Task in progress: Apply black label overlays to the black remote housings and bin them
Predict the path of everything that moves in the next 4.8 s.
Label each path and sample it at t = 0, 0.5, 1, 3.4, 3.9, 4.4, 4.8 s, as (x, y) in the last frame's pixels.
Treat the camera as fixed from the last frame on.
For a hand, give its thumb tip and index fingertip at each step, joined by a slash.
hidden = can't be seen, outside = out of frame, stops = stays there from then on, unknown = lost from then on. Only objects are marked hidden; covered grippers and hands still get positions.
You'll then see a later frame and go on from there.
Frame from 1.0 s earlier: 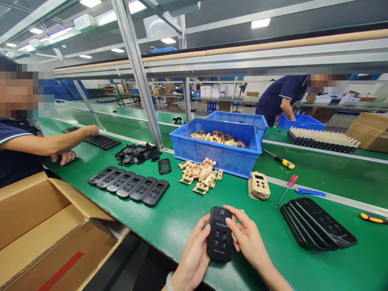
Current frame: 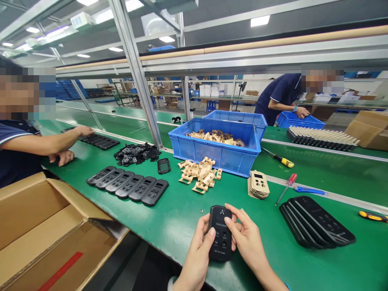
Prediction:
left hand: (215, 226)/(215, 214) (220, 234)/(215, 214) (224, 240)/(214, 210) unknown

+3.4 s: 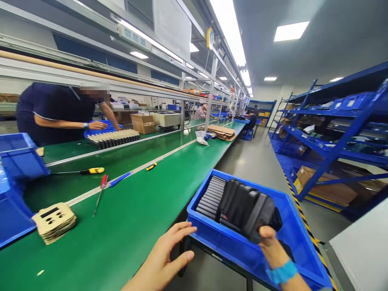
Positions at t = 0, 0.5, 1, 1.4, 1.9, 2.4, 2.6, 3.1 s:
stack of labeled black remote housings: (246, 210) (299, 234) (298, 235) (275, 232) (263, 223) (262, 216) (263, 212) (288, 234)
left hand: (190, 253)/(194, 231) (256, 238)/(270, 238) (252, 241)/(267, 236) (253, 226)/(252, 215) (256, 207)/(257, 203) (255, 225)/(259, 199) (254, 220)/(254, 194) (261, 251)/(272, 229)
right hand: (253, 223)/(233, 215) (306, 252)/(290, 231) (306, 259)/(283, 236) (300, 262)/(272, 215) (282, 255)/(261, 207) (266, 222)/(262, 201) (269, 215)/(266, 201) (290, 232)/(305, 229)

